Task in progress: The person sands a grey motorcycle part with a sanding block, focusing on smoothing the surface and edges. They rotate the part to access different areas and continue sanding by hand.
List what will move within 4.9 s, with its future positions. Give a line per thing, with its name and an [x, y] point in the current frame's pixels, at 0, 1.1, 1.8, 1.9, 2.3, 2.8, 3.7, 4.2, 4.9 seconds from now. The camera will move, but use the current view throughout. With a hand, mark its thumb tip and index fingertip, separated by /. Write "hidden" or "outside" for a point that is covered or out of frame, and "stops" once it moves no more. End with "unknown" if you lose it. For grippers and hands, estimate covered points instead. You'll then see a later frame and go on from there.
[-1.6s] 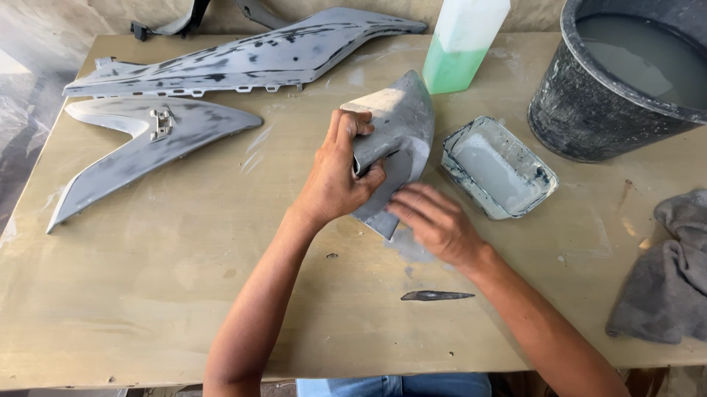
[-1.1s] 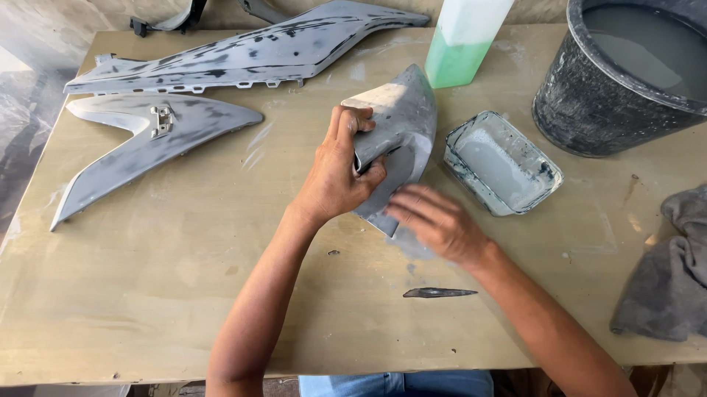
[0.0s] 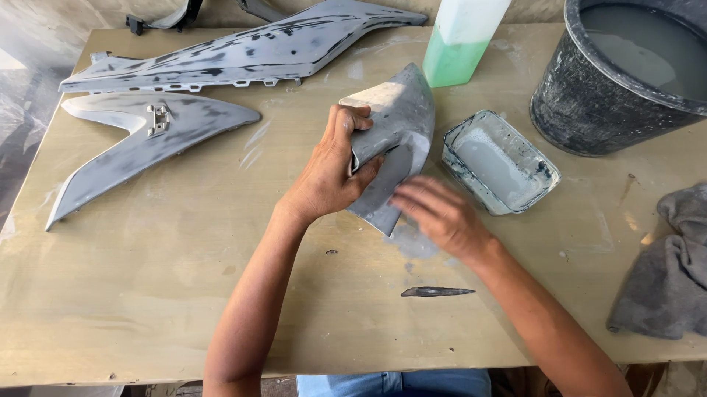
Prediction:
right hand: [408, 201]/[395, 199] [408, 201]/[396, 199] [402, 209]/[390, 207] [413, 194]/[401, 191] [405, 203]/[395, 199] [397, 214]/[385, 212] [418, 192]/[410, 191] [405, 216]/[394, 214] [406, 217]/[394, 213]

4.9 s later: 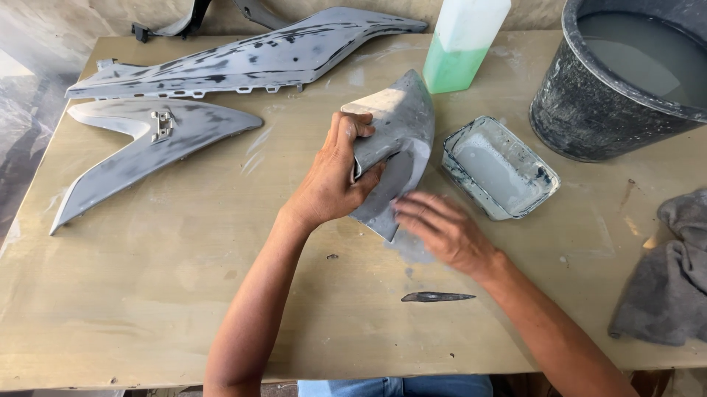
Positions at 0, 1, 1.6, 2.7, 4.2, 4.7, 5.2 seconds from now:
small folded sandpaper piece: [394, 204] hidden hidden [403, 188] [410, 180] [387, 209] [386, 210]
right hand: [406, 221]/[395, 217] [418, 206]/[403, 201] [412, 208]/[397, 205] [413, 198]/[400, 193] [420, 192]/[406, 188] [394, 222]/[382, 217] [408, 204]/[395, 199]

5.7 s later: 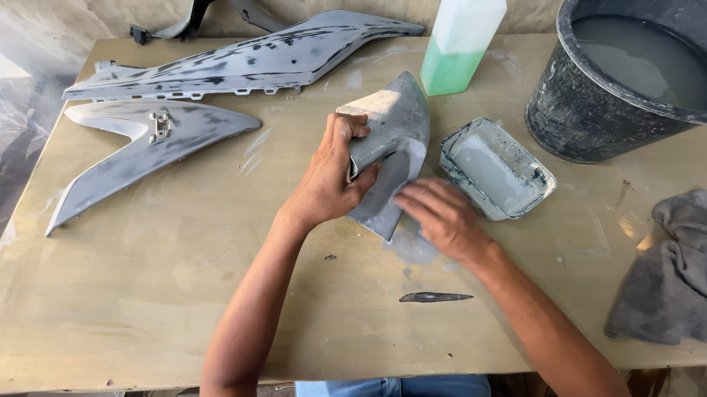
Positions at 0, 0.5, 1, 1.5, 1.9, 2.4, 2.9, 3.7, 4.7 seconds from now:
small folded sandpaper piece: [383, 210] [382, 211] [403, 186] [392, 200] [393, 199] [395, 198] [396, 197] [383, 225] hidden
right hand: [407, 202]/[394, 199] [391, 221]/[378, 223] [415, 196]/[401, 193] [403, 210]/[388, 209] [400, 219]/[387, 217] [406, 214]/[390, 213] [408, 210]/[394, 205] [394, 239]/[380, 237] [408, 215]/[394, 210]

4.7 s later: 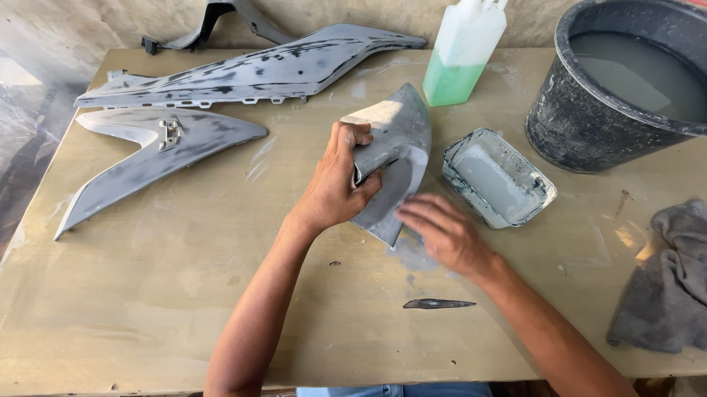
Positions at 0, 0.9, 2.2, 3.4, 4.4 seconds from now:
small folded sandpaper piece: hidden [393, 217] [393, 221] [385, 235] [388, 228]
right hand: [410, 219]/[396, 214] [403, 231]/[389, 227] [401, 234]/[388, 230] [395, 250]/[381, 246] [397, 242]/[386, 236]

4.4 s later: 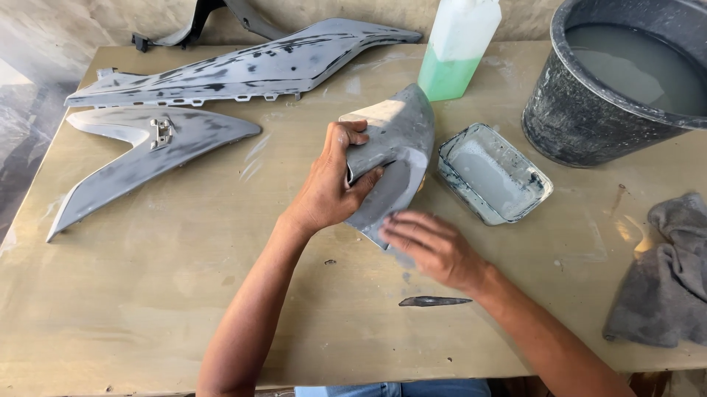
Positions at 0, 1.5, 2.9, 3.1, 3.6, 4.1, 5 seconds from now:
small folded sandpaper piece: [386, 225] [383, 217] [385, 222] [405, 193] [388, 226] [397, 202] [397, 212]
right hand: [394, 239]/[383, 234] [392, 233]/[374, 228] [403, 241]/[374, 232] [427, 211]/[398, 198] [407, 242]/[380, 237] [421, 218]/[392, 208] [417, 235]/[387, 222]

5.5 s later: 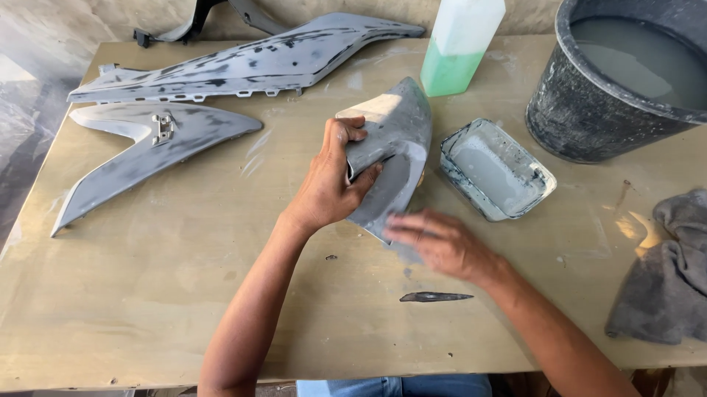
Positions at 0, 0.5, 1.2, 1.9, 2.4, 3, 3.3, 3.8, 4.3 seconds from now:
small folded sandpaper piece: [392, 222] [404, 196] [408, 195] [409, 207] [398, 202] [401, 195] [389, 214] [398, 199] [404, 194]
right hand: [413, 235]/[386, 235] [418, 208]/[397, 196] [424, 209]/[404, 203] [418, 215]/[405, 206] [408, 226]/[390, 217] [414, 213]/[395, 204] [402, 237]/[383, 226] [415, 217]/[393, 204] [422, 213]/[398, 200]

